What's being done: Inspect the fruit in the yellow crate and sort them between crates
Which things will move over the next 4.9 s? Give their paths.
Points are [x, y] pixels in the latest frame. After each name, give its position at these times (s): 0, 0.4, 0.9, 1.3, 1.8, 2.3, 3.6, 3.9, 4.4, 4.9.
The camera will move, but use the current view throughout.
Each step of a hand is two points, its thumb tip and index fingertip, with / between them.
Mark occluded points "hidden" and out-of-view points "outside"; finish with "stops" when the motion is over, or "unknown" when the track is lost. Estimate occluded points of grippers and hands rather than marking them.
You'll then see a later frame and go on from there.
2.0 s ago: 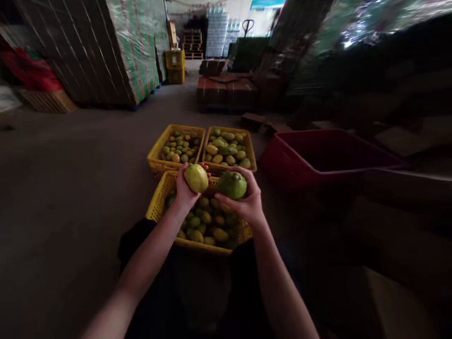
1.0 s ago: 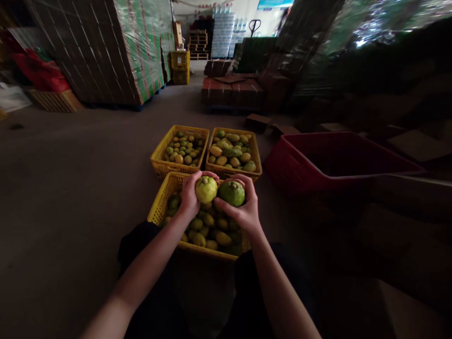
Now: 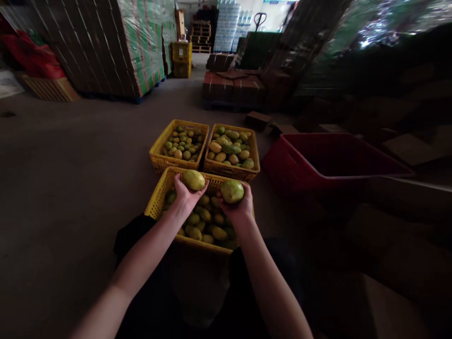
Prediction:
light yellow-green citron: [194, 180] [193, 180] [202, 178] [209, 180] [203, 188] [201, 184] [205, 187] [211, 190] [211, 188] [204, 181]
dark green citron: [232, 191] [234, 192] [234, 192] [243, 183] [234, 192] [239, 183] [234, 190] [231, 194] [234, 194] [234, 190]
left hand: [180, 171]/[190, 171] [185, 173]/[195, 171] [193, 173]/[210, 173] [203, 168]/[213, 166] [202, 173]/[205, 173] [194, 176]/[201, 174] [198, 176]/[202, 171] [205, 176]/[209, 177] [202, 176]/[208, 178] [197, 173]/[204, 171]
right hand: [240, 182]/[229, 182] [243, 185]/[233, 184] [241, 183]/[231, 183] [254, 172]/[245, 172] [243, 179]/[231, 177] [249, 171]/[239, 169] [243, 180]/[237, 180] [234, 185]/[232, 183] [235, 185]/[235, 183] unknown

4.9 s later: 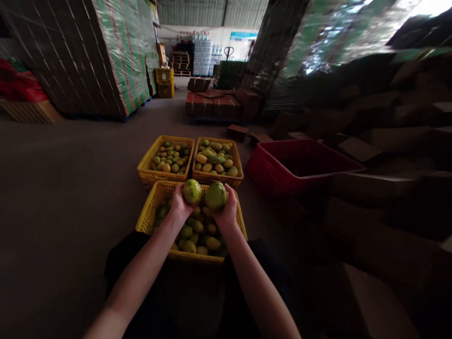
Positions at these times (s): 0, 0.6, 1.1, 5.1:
left hand: [184, 185]/[191, 183] [188, 179]/[195, 175] [187, 178]/[194, 175] [166, 215]/[164, 211]

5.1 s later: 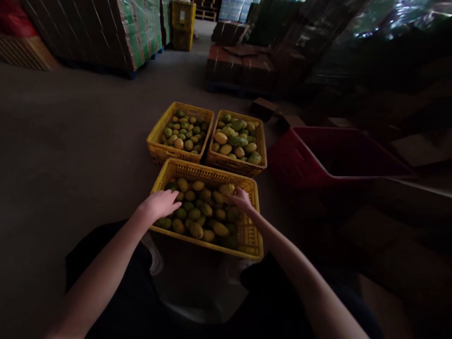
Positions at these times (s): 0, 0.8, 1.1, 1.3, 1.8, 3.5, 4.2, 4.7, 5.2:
golden yellow wrinkled citron: [227, 190] [301, 227] [310, 233] [319, 233] [300, 231] [241, 204] [262, 224] [264, 231] [251, 202]
large greenish-yellow ridged citron: [183, 185] [183, 185] [183, 185] [183, 185] hidden [213, 203] [234, 221] [233, 224] [217, 199]
left hand: [180, 201]/[177, 194] [170, 208]/[170, 207] [172, 194]/[177, 190] [170, 191]/[176, 191] [183, 188]/[187, 189] [196, 176]/[214, 182] [227, 191]/[244, 209] [227, 196]/[243, 214] [202, 176]/[220, 179]
right hand: [226, 194]/[231, 192] [309, 207]/[292, 203] [320, 215]/[308, 212] [324, 215]/[315, 212] [303, 211]/[291, 212] [255, 191]/[245, 193] [283, 225]/[257, 208] [284, 230]/[256, 210] [270, 190]/[253, 188]

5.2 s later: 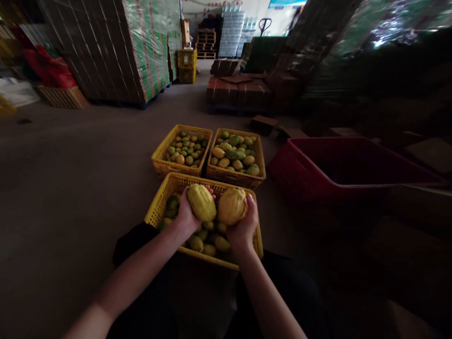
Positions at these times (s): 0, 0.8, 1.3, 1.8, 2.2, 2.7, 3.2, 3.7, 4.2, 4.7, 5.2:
golden yellow wrinkled citron: [232, 205] [229, 192] [213, 188] [193, 187] [194, 196] [201, 208] [193, 189] [196, 193] [198, 195] stops
large greenish-yellow ridged citron: [201, 202] [205, 204] [201, 201] [219, 207] [219, 198] [228, 211] [229, 199] [230, 201] stops
right hand: [247, 193]/[234, 192] [222, 186]/[229, 181] [190, 213]/[203, 189] [204, 213]/[224, 187] [205, 207]/[222, 184] [217, 211]/[223, 199] [241, 186]/[232, 184] [243, 189]/[233, 190] [244, 184]/[233, 186] [237, 192]/[230, 188] [238, 188]/[228, 186]

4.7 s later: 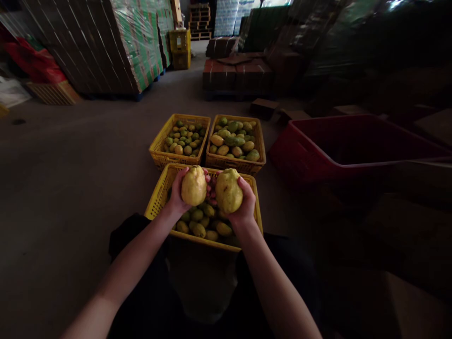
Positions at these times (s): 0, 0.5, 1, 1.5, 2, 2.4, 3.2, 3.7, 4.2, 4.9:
golden yellow wrinkled citron: [194, 186] [195, 184] [189, 170] [182, 178] [186, 177] [187, 173] [195, 193] [196, 192] [193, 182] [193, 183]
large greenish-yellow ridged citron: [229, 191] [230, 189] [249, 177] [238, 179] [224, 186] [231, 179] [223, 198] [223, 197] [224, 192] [222, 191]
left hand: [188, 167]/[203, 167] [188, 165]/[202, 166] [178, 160]/[193, 156] [175, 167]/[182, 157] [174, 163]/[188, 159] [174, 160]/[190, 157] [186, 186]/[204, 182] [187, 177]/[203, 177] [186, 172]/[197, 169] [183, 174]/[193, 172]
right hand: [235, 176]/[227, 173] [236, 172]/[225, 172] [264, 168]/[248, 164] [250, 172]/[240, 164] [238, 175]/[224, 173] [242, 168]/[230, 167] [220, 208]/[224, 182] [218, 205]/[223, 182] [232, 178]/[223, 181] [226, 181]/[223, 182]

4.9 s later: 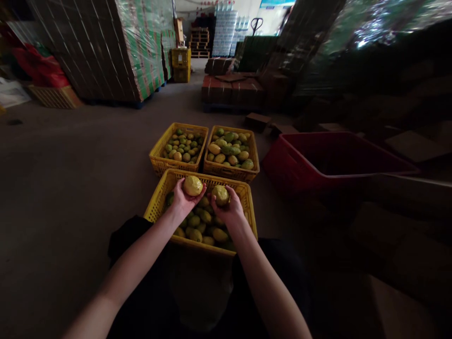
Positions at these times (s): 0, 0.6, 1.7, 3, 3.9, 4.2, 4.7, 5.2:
golden yellow wrinkled citron: [193, 186] [198, 174] [210, 177] [205, 183] [208, 181] [210, 186] [215, 189] hidden
large greenish-yellow ridged citron: [220, 195] [241, 182] [239, 181] [228, 187] [232, 186] [237, 185] [244, 189] [250, 200]
left hand: [184, 177]/[194, 176] [191, 167]/[201, 169] [200, 180]/[199, 168] [209, 180]/[208, 177] [215, 196]/[205, 171] [216, 203]/[209, 173] [218, 205]/[212, 175] unknown
right hand: [224, 185]/[221, 187] [234, 178]/[239, 177] [242, 196]/[247, 178] [229, 186]/[222, 183] [223, 197]/[235, 176] [230, 196]/[241, 175] [243, 199]/[250, 177] [258, 194]/[249, 192]

